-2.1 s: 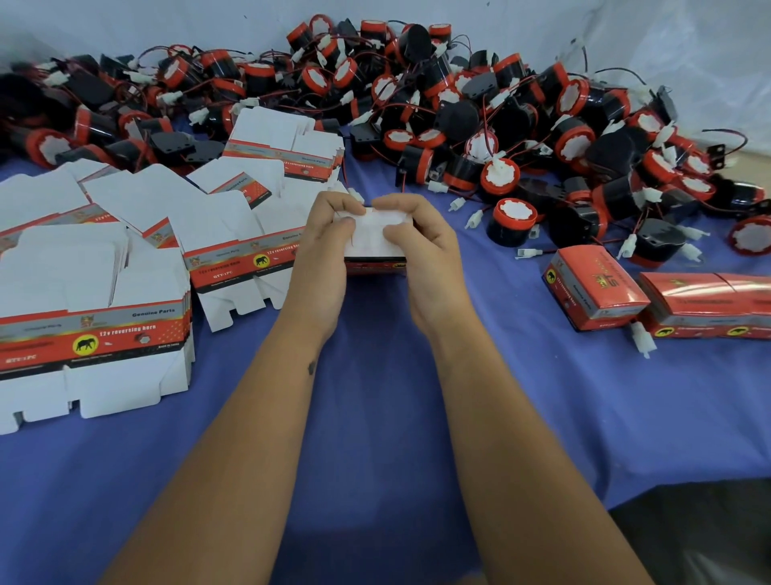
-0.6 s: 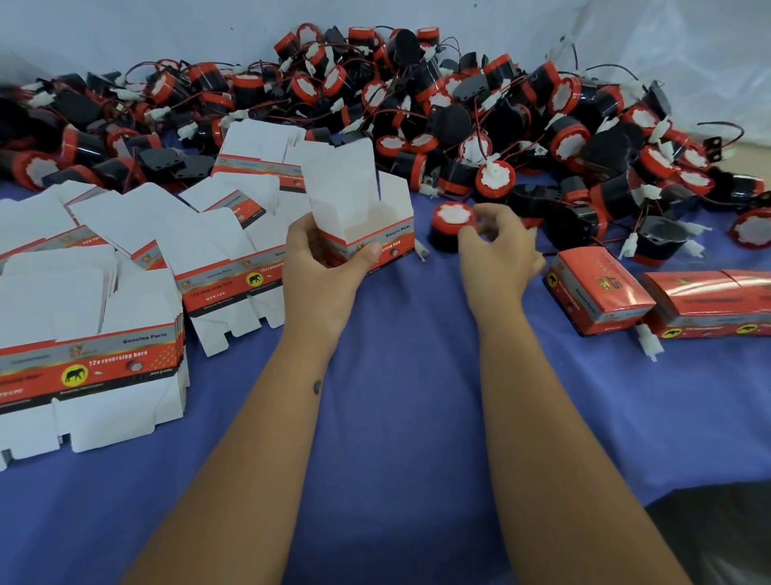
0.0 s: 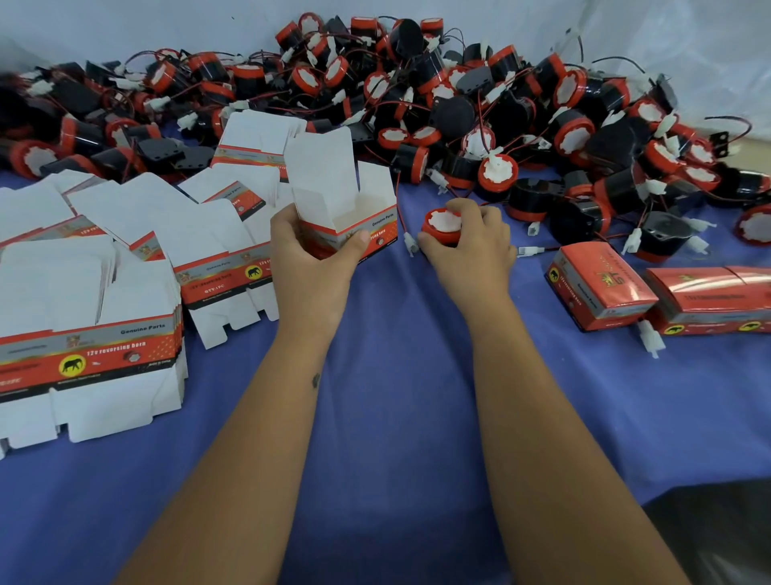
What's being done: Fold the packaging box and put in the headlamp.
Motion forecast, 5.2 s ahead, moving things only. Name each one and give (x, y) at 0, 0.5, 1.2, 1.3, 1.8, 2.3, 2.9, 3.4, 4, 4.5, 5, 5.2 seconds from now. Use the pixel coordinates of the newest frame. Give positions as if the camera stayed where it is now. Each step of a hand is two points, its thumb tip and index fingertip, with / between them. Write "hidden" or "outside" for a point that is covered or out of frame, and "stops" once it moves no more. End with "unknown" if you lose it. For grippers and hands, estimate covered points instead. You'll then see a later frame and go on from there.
red and white packaging box: (343, 207) (351, 213) (354, 214) (357, 218) (368, 227) (371, 232) (375, 236) (373, 235) (377, 235) (375, 235) (377, 244) (378, 248)
black and red round headlamp: (442, 228) (454, 200) (362, 223) (362, 226) (362, 241) (368, 247) (367, 253) (366, 251) (365, 250) (364, 249) (364, 250) hidden
left hand: (363, 231)/(315, 202) (375, 237)/(318, 203) (390, 254)/(334, 206) (392, 255)/(337, 204) (398, 260)/(340, 208) (392, 277)/(355, 225) (399, 262)/(357, 202) (394, 265)/(363, 201) (391, 260)/(353, 192) (392, 259)/(349, 190) (341, 226)/(362, 204) (353, 241)/(355, 205)
right hand: (421, 230)/(448, 203) (425, 218)/(467, 169) (382, 231)/(382, 198) (388, 225)/(385, 202) (425, 207)/(426, 200) (402, 216)/(404, 207) (405, 225)/(381, 202) (391, 214)/(369, 229) (406, 228)/(395, 209) (416, 243)/(387, 242) (392, 232)/(428, 178) (397, 236)/(394, 213)

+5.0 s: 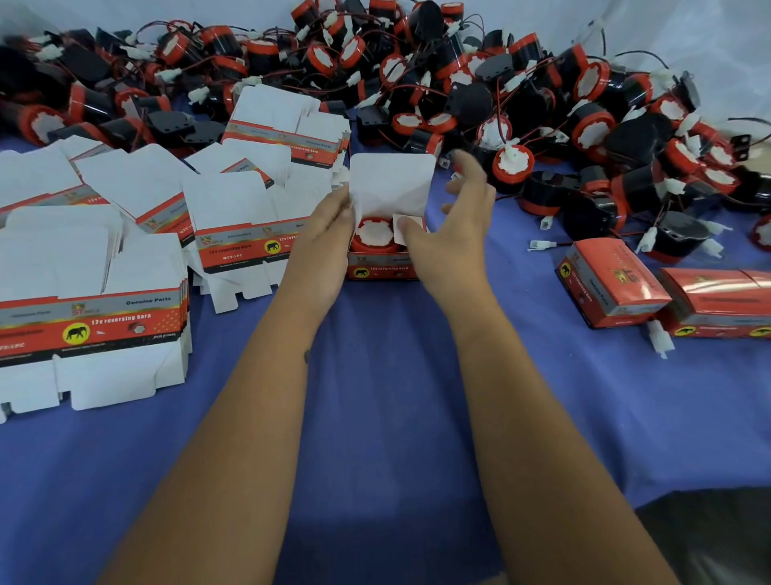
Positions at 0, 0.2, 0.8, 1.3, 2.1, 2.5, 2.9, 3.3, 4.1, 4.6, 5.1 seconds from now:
red and white packaging box: (388, 229) (389, 234) (387, 251) (383, 239) (373, 244) (378, 238) (378, 237) (379, 236) (376, 233) (485, 224) (628, 281)
left hand: (352, 208)/(376, 186) (363, 225)/(367, 188) (334, 215)/(363, 213) (360, 224)/(365, 210) (354, 228)/(366, 208) (356, 232)/(360, 204) (361, 249)/(362, 204) (359, 248)/(361, 208) (360, 238)/(360, 219) (459, 240)/(465, 255) (509, 265)/(545, 271)
right hand: (404, 217)/(444, 163) (409, 222)/(407, 198) (423, 243)/(402, 219) (385, 247)/(392, 210) (384, 231)/(387, 214) (394, 232)/(395, 219) (399, 232)/(399, 216) (397, 245)/(405, 232) (404, 236)/(411, 248) (493, 234)/(495, 247) (526, 227)/(518, 215)

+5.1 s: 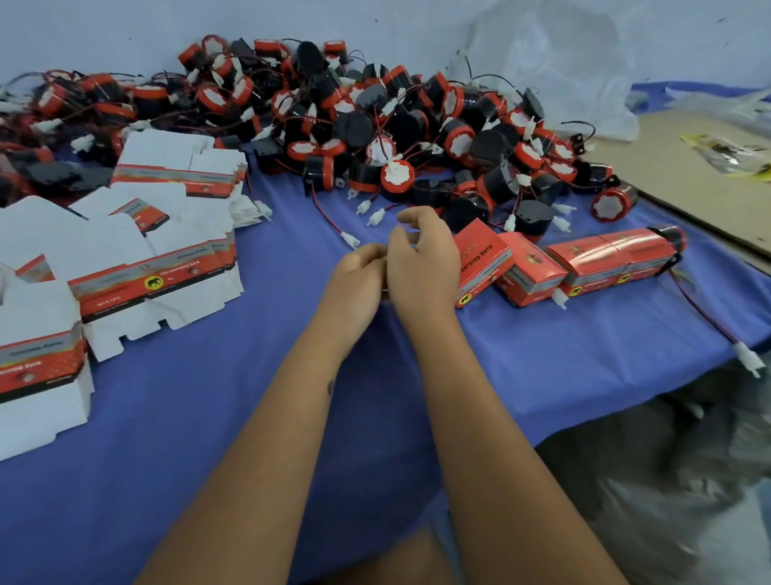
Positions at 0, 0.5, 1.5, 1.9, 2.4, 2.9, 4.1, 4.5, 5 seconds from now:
red and white packaging box: (478, 259) (482, 254) (527, 272) (505, 272) stops
red and white packaging box: (152, 274) (152, 274) (152, 274) (151, 272) (254, 219) (268, 224) (281, 228) (305, 232) (297, 241)
left hand: (390, 261)/(416, 262) (414, 254)/(418, 241) (338, 257)/(360, 240) (245, 275)/(227, 246) (271, 248)/(266, 221) (283, 266)/(234, 201) (244, 228)/(268, 207) (308, 256)/(274, 187) (284, 247)/(274, 208)
right hand: (398, 228)/(391, 218) (416, 238)/(400, 230) (451, 251)/(455, 267) (277, 256)/(278, 266) (316, 238)/(307, 231) (290, 268)/(306, 209) (314, 234)/(321, 201) (338, 216)/(335, 211) (341, 227)/(326, 216)

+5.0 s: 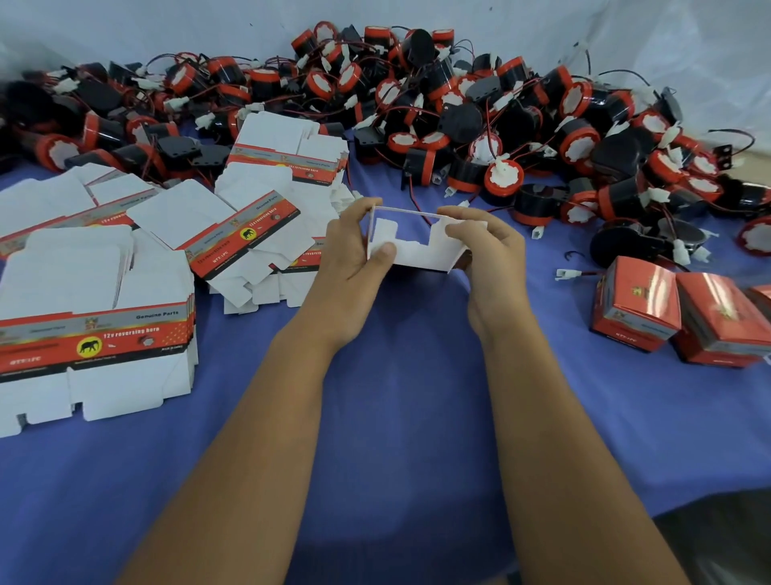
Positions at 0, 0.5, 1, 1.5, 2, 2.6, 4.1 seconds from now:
red and white packaging box: (417, 241) (409, 237) (416, 235) (414, 232) (412, 249) (407, 241) (373, 204)
black and red round headlamp: (535, 204) (535, 204) (535, 204) (535, 204) (535, 204) (535, 204) (541, 188)
left hand: (389, 243)/(383, 201) (367, 222)/(370, 199) (395, 229)/(412, 197) (385, 220)/(394, 191) (384, 218)/(409, 220) (391, 238)/(392, 202) (408, 232)/(341, 193)
right hand: (449, 229)/(436, 215) (426, 227)/(412, 218) (427, 227)/(421, 217) (451, 213)/(425, 198) (437, 222)/(426, 222) (417, 229)/(421, 210) (506, 211)/(566, 181)

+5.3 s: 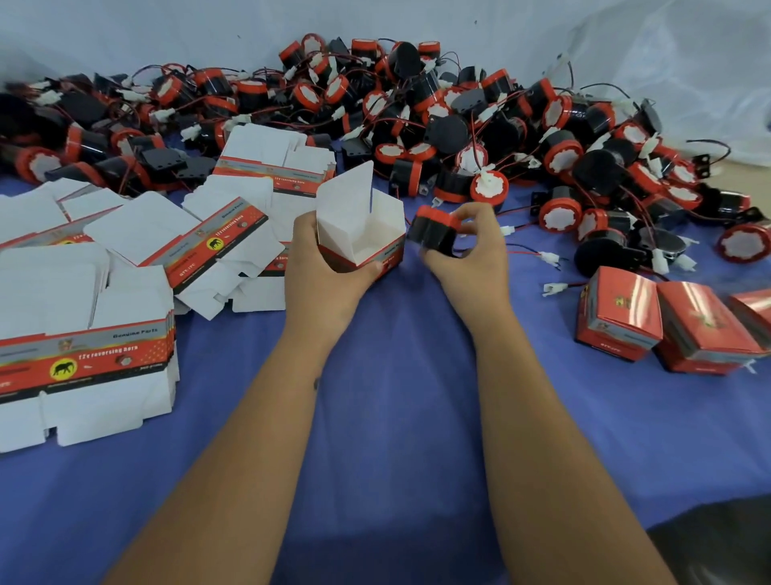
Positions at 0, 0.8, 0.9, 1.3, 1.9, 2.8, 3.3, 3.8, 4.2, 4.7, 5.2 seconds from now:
red and white packaging box: (360, 228) (361, 232) (364, 233) (368, 241) (364, 243) (376, 245) (366, 237) (365, 237) (369, 241) (373, 263) (368, 266)
black and red round headlamp: (435, 230) (359, 243) (358, 251) (356, 253) (357, 254) (366, 259) (354, 246) (351, 248) (363, 253) hidden hidden
left hand: (395, 250)/(334, 210) (382, 276)/(350, 225) (380, 277)/(351, 225) (374, 273)/(347, 224) (378, 270)/(347, 220) (379, 280)/(363, 225) (363, 246)/(341, 205) (361, 242)/(343, 201) (339, 236)/(333, 210) (347, 239)/(348, 225) (336, 253)/(349, 242)
right hand: (427, 243)/(448, 218) (372, 238)/(383, 243) (367, 241)/(381, 247) (438, 205)/(463, 193) (395, 225)/(387, 207) (390, 231)/(386, 204) (388, 242)/(381, 243) (381, 236)/(382, 203) (387, 242)/(414, 192) (394, 244)/(388, 237) (377, 263)/(381, 247)

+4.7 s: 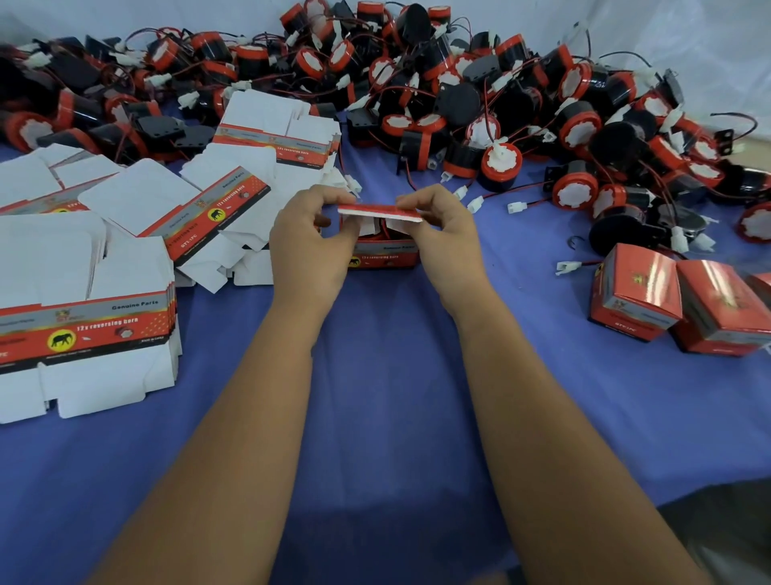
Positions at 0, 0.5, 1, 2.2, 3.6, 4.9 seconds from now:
red and white packaging box: (381, 238) (373, 241) (374, 240) (374, 234) (584, 267) (584, 267)
red and white packaging box: (201, 212) (201, 212) (201, 212) (201, 212) (201, 212) (373, 194)
left hand: (354, 211)/(355, 196) (342, 226)/(356, 215) (362, 233)/(364, 205) (358, 248)/(350, 228) (336, 215)/(359, 203) (393, 249)/(413, 241)
right hand: (402, 218)/(397, 210) (385, 237)/(389, 221) (383, 234)/(381, 213) (399, 227)/(390, 219) (455, 217)/(499, 198) (427, 204)/(429, 203)

